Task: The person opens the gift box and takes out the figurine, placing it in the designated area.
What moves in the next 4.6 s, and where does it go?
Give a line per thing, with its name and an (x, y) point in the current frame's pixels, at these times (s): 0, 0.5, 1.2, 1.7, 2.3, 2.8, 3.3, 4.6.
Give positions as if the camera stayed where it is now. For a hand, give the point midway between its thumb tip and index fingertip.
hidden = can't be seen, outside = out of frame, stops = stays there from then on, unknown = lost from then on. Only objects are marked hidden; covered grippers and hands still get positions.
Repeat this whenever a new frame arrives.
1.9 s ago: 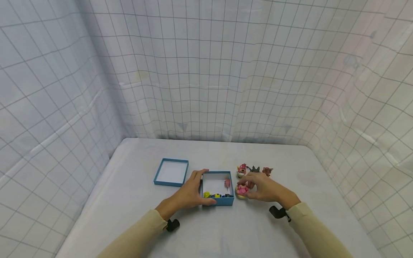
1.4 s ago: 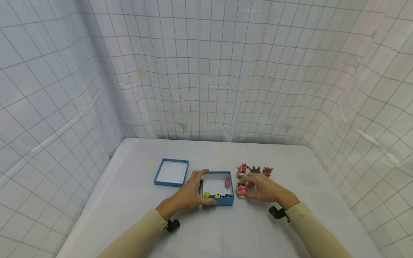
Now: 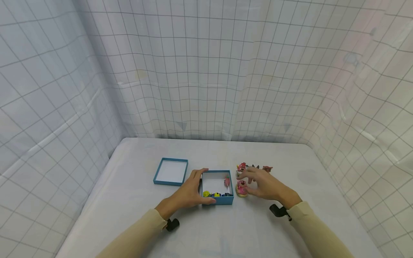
yellow-green figurine: (206, 194) (206, 194) (206, 194) (206, 194) (206, 194) (206, 194) (207, 193) (214, 183)
right hand: (235, 185) (227, 183) (211, 186) (203, 189) (200, 192) (200, 194) (200, 193) (208, 184)

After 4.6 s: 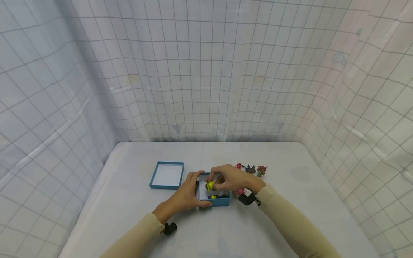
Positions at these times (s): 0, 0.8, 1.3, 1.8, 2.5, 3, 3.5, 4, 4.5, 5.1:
yellow-green figurine: (210, 186) (216, 184) (220, 182) (228, 180) (239, 178) (245, 179) (249, 180) (251, 183) stops
right hand: (204, 186) (210, 184) (214, 184) (220, 181) (231, 179) (237, 179) (241, 180) (244, 183) stops

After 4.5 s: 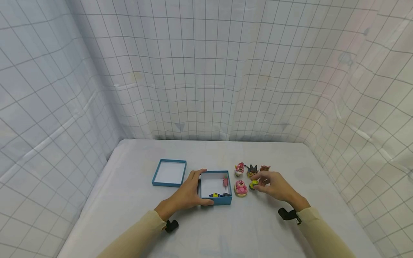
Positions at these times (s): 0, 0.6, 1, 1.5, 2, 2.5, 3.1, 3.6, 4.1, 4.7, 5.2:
right hand: (246, 184) (246, 185) (246, 186) (246, 187) (247, 186) (246, 184) (241, 184) (235, 184) (218, 188) (207, 194) (207, 193)

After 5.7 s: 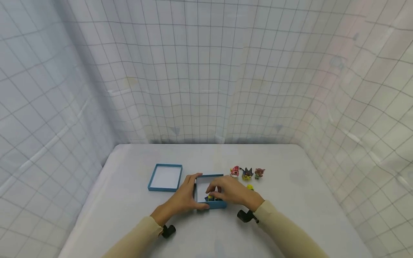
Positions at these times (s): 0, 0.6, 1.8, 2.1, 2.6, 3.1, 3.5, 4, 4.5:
dark blue and yellow figurine: (210, 199) (208, 197) (208, 191) (211, 189) (219, 185) (225, 184) (230, 182) (240, 180) (248, 178)
right hand: (202, 194) (199, 191) (200, 190) (203, 187) (211, 183) (218, 182) (224, 180) (233, 178) (241, 177)

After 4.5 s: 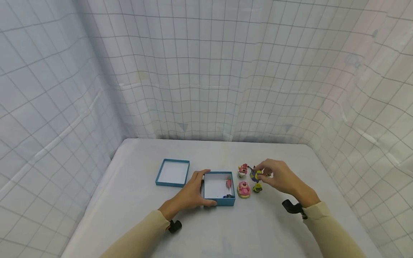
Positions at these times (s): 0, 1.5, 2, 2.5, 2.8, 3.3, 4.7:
dark blue and yellow figurine: (257, 176) (270, 182) (269, 186) (270, 186) (270, 186) (270, 186) hidden
right hand: (250, 175) (262, 182) (262, 185) (262, 187) (262, 187) (262, 184) (230, 186)

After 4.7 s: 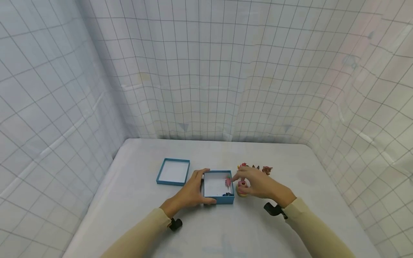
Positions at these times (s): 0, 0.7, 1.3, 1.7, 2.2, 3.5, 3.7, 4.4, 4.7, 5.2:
small black figurine: (228, 194) (228, 194) (228, 194) (227, 193) (227, 193) (225, 190) (224, 189) (223, 186) (223, 185) (224, 182)
right hand: (229, 185) (220, 190) (218, 192) (216, 189) (217, 191) (215, 187) (215, 186) (216, 183) (216, 182) (218, 181)

